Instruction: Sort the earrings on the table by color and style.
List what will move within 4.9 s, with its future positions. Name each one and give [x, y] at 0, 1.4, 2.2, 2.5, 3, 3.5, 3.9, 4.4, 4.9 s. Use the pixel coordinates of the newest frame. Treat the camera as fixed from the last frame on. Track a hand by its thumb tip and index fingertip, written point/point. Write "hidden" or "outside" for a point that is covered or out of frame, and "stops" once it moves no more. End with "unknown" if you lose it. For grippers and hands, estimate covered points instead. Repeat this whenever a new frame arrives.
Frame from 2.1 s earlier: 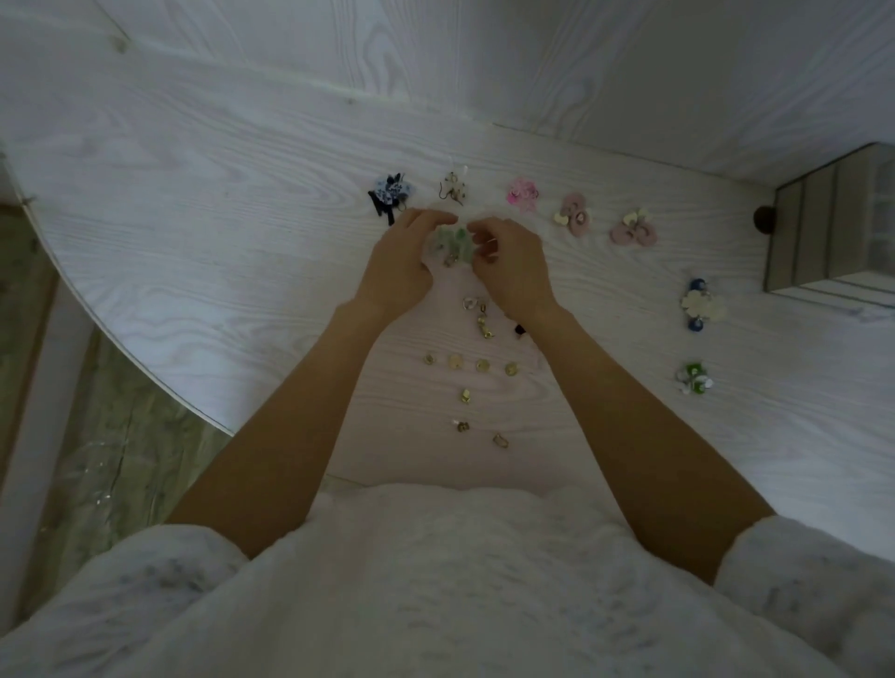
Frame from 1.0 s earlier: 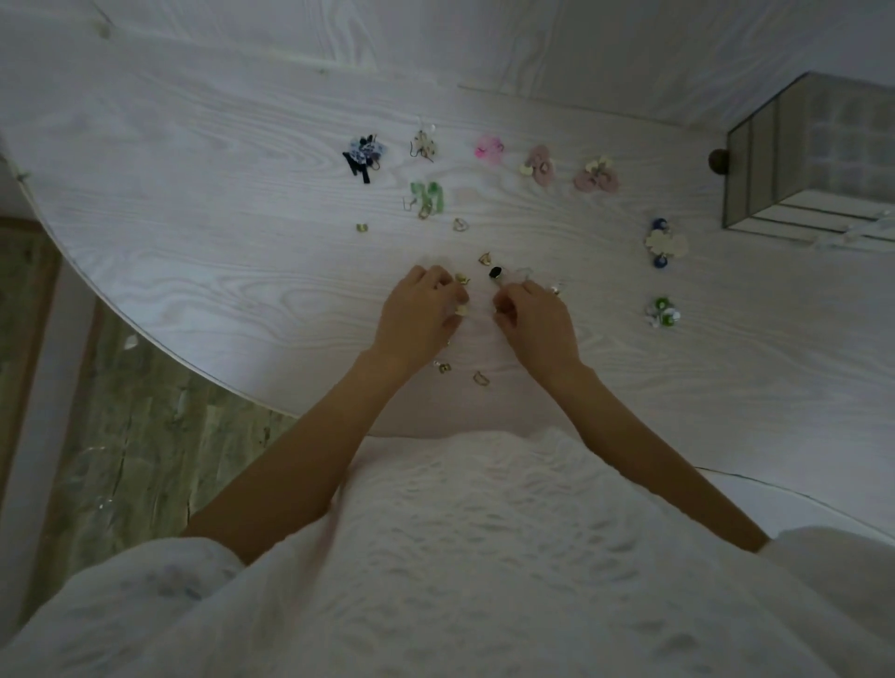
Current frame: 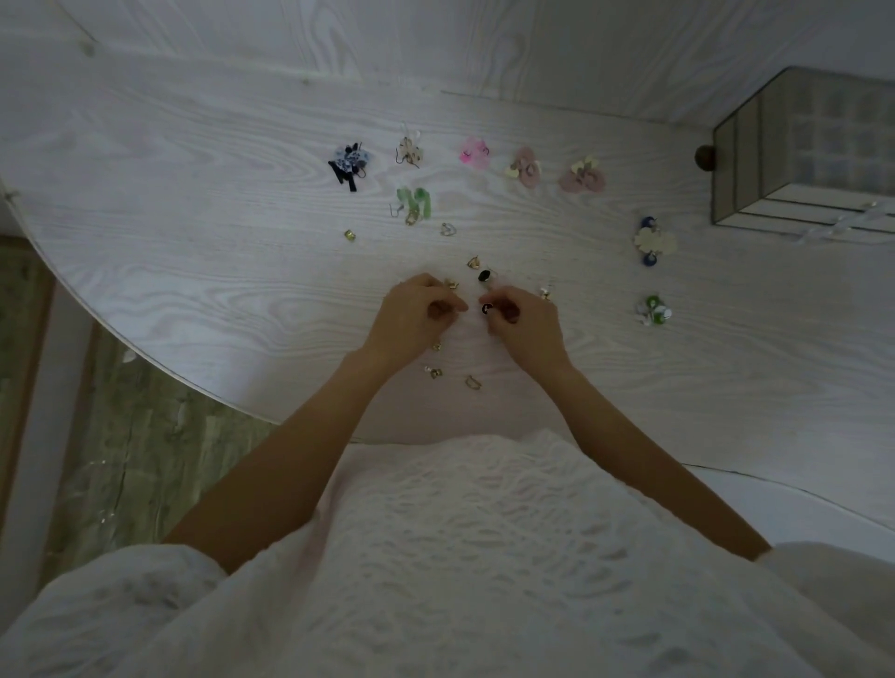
round black stud earring: [460, 306] [488, 214] stops
round black stud earring: [487, 308] [502, 216] stops
square black stud earring: [484, 275] [484, 275] [484, 275] [484, 275] [504, 317] [524, 307] [580, 240] [568, 232] [552, 226]
square gold-backed stud earring: [439, 313] [439, 313] [439, 313] [439, 313] [439, 313] [446, 310] [545, 237] [554, 229] [551, 226]
left hand: [454, 312]/[462, 305] [490, 228]/[489, 188] [435, 211]/[439, 197] [429, 307]/[434, 286] [443, 320]/[436, 302] [453, 316]/[453, 308] [538, 233]/[551, 232] [541, 231]/[548, 214] [493, 244]/[506, 229]
right hand: [493, 313]/[482, 303] [526, 228]/[522, 204] [526, 242]/[519, 228] [491, 284]/[485, 271] [518, 317]/[502, 313] [529, 312]/[519, 302] [580, 242]/[579, 237] [575, 241]/[566, 217] [578, 258]/[571, 229]

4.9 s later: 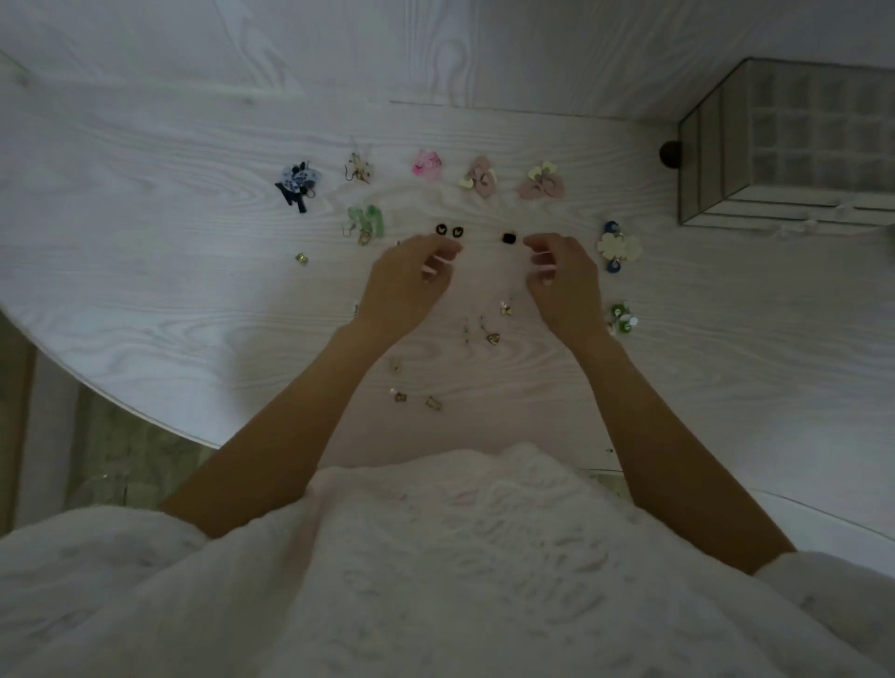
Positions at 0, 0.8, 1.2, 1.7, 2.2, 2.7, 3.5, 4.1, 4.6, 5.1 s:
pale pink crystal drop earring: [484, 326] hidden hidden [500, 296] [565, 291] [560, 282] stops
pale pink crystal drop earring: [466, 333] [466, 333] [476, 325] [490, 315] [506, 302] [543, 287] [555, 288] stops
left hand: [443, 265]/[456, 248] [459, 331]/[456, 304] [452, 347]/[459, 337] [427, 346]/[433, 333] [492, 284]/[497, 276] [526, 294]/[543, 263] [512, 294]/[527, 282] [407, 355]/[408, 339] [408, 310]/[400, 290] [409, 352]/[404, 337]
right hand: [536, 273]/[527, 242] [496, 313]/[490, 305] [474, 328]/[465, 317] [497, 309]/[504, 303] [568, 300]/[584, 302] [567, 289]/[577, 283] [565, 302]/[563, 277] [470, 329]/[470, 323] [447, 292]/[443, 272] [435, 308]/[438, 302]

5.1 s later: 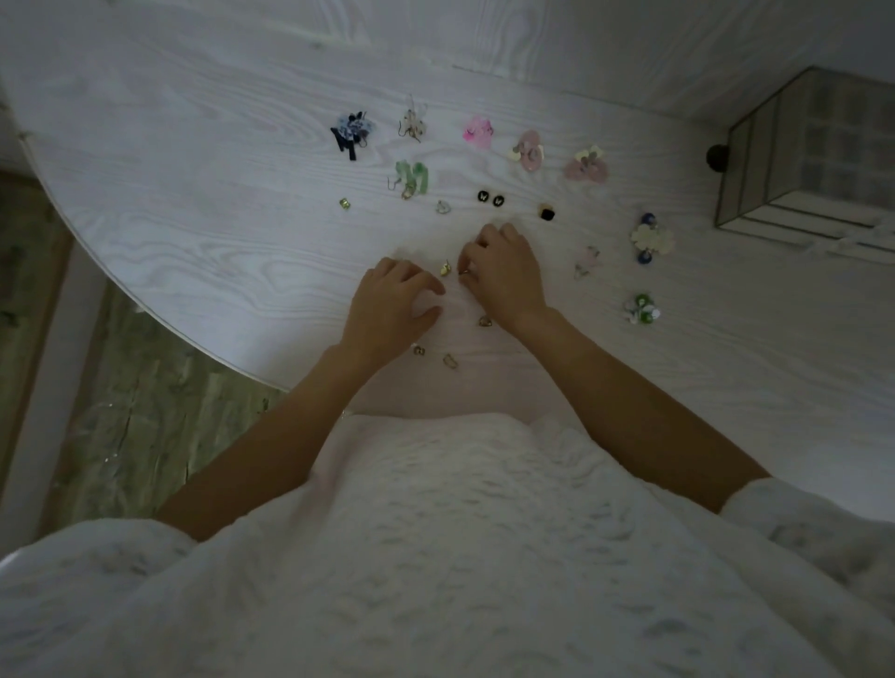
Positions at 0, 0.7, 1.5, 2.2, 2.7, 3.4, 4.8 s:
gold heart earring: hidden hidden [577, 333] [593, 320] stops
gold heart earring: [484, 322] [517, 323] [556, 325] [581, 314] stops
gold and pearl earring: [487, 285] [487, 285] [487, 285] [487, 285] [487, 285] [476, 318] [311, 227]
gold and pearl earring: [418, 350] [418, 350] [418, 350] [418, 350] [418, 350] [419, 354] [302, 229]
left hand: [435, 308]/[432, 293] [490, 325]/[491, 319] [547, 320]/[560, 313] [583, 322]/[576, 311] [472, 292]/[478, 282] [418, 360]/[417, 350] [304, 236]/[303, 220]
right hand: [466, 271]/[469, 266] [564, 332]/[559, 328] [575, 341]/[583, 327] [598, 324]/[594, 317] [541, 312]/[533, 293] [476, 324]/[473, 316] [329, 245]/[308, 220]

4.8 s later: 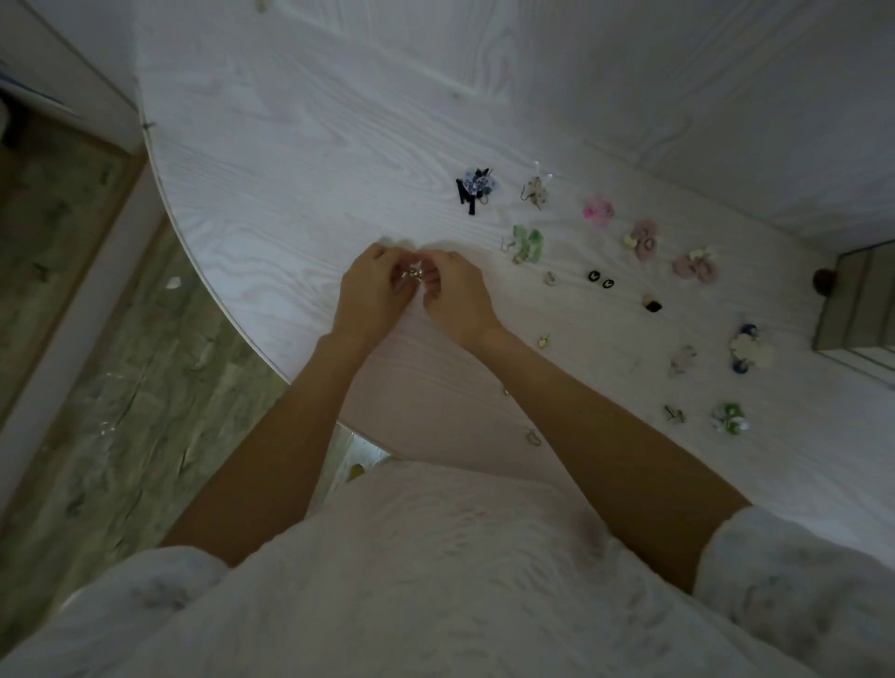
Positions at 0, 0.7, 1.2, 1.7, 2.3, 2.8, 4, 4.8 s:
small gold stud earring: hidden hidden [460, 339] [461, 356] [470, 395] [472, 413] hidden [468, 397]
small gold and black stud earring: [543, 341] [543, 341] [545, 344] [548, 347] [550, 383] stops
rectangular gold earring: [533, 438] [533, 438] [533, 438] [533, 438] [533, 438] [541, 408] [571, 383] [554, 391]
left hand: [411, 280]/[412, 263] [459, 266]/[461, 263] [458, 343]/[455, 336] [462, 361]/[460, 355] [475, 399]/[464, 394] [473, 418]/[469, 411] [533, 359]/[519, 358] [470, 358]/[477, 348]
right hand: [434, 293]/[417, 264] [539, 370]/[537, 356] [524, 366]/[516, 355] [550, 351]/[547, 329] [543, 410]/[545, 398] [544, 406]/[538, 399] [560, 381]/[562, 367] [547, 390]/[542, 373]

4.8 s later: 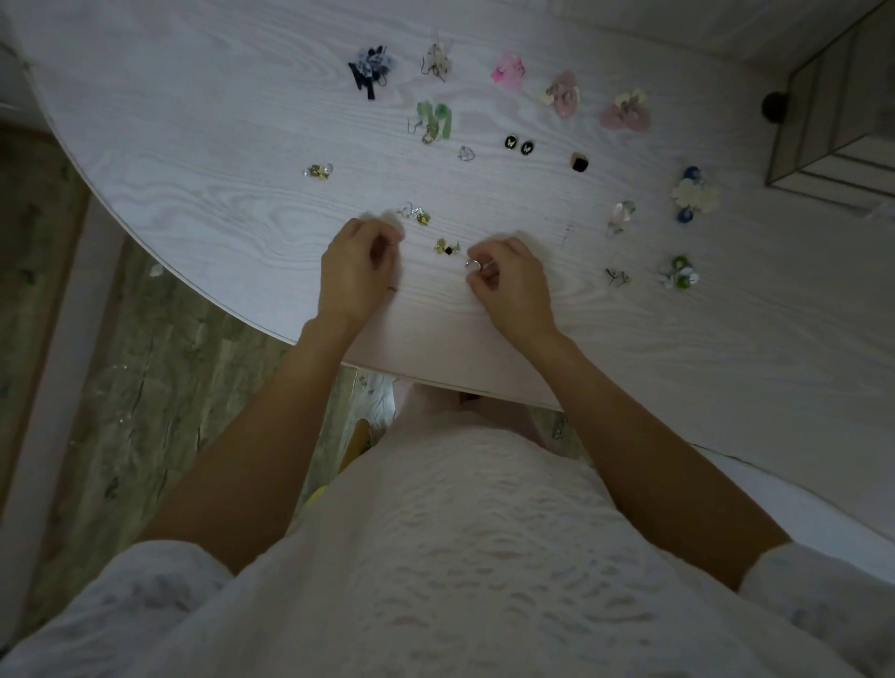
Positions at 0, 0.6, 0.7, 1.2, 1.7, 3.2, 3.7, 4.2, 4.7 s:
small gold and black stud earring: [453, 249] [448, 250] [447, 249] [454, 248] [456, 249] [522, 217] [523, 201] hidden hidden
small gold and black stud earring: [441, 246] [431, 252] [430, 252] [443, 247] hidden [479, 215] [511, 201] [499, 203] hidden
silver heart earring: [466, 152] [466, 152] [466, 152] [466, 152] [466, 152] [466, 152] [466, 152] [466, 152] [453, 168]
left hand: [389, 250]/[396, 239] [404, 254]/[397, 238] [407, 248]/[400, 227] [433, 259]/[438, 243] [440, 239]/[431, 237] [469, 208]/[474, 206] [507, 201]/[510, 196] [462, 203]/[462, 197] [406, 216]/[408, 199]
right hand: [475, 271]/[468, 255] [438, 253]/[434, 252] [439, 252]/[435, 251] [466, 261]/[462, 245] [463, 254]/[462, 239] [535, 214]/[526, 211] [526, 211]/[525, 190] [522, 201]/[514, 182] [465, 160]/[455, 158]

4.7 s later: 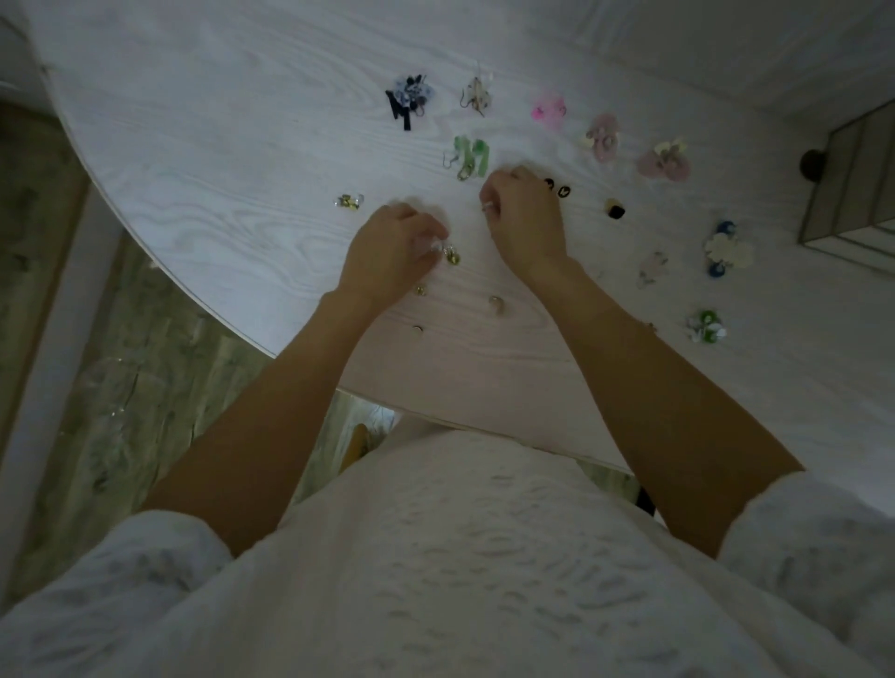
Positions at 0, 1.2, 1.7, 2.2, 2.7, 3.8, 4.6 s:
small gold stud earring: [418, 328] [418, 328] [418, 328] [418, 328] [418, 328] [478, 218] [482, 218]
silver heart earring: [488, 206] [419, 201] stops
silver heart earring: [438, 245] [410, 213] stops
round gold earring: [453, 257] [451, 255] [452, 256] [436, 255] stops
small gold stud earring: hidden hidden hidden [464, 256] hidden [492, 213] [493, 218]
left hand: [437, 253]/[440, 235] [444, 260]/[446, 243] [454, 256]/[436, 253] [426, 252]/[429, 245] [400, 288]/[404, 268] [476, 222]/[482, 217] [473, 216]/[478, 214]
right hand: [501, 199]/[489, 195] [473, 267]/[462, 249] [473, 247]/[472, 248] [495, 255]/[477, 243] [475, 257]/[470, 259] [507, 210]/[498, 210] [508, 217]/[492, 208]

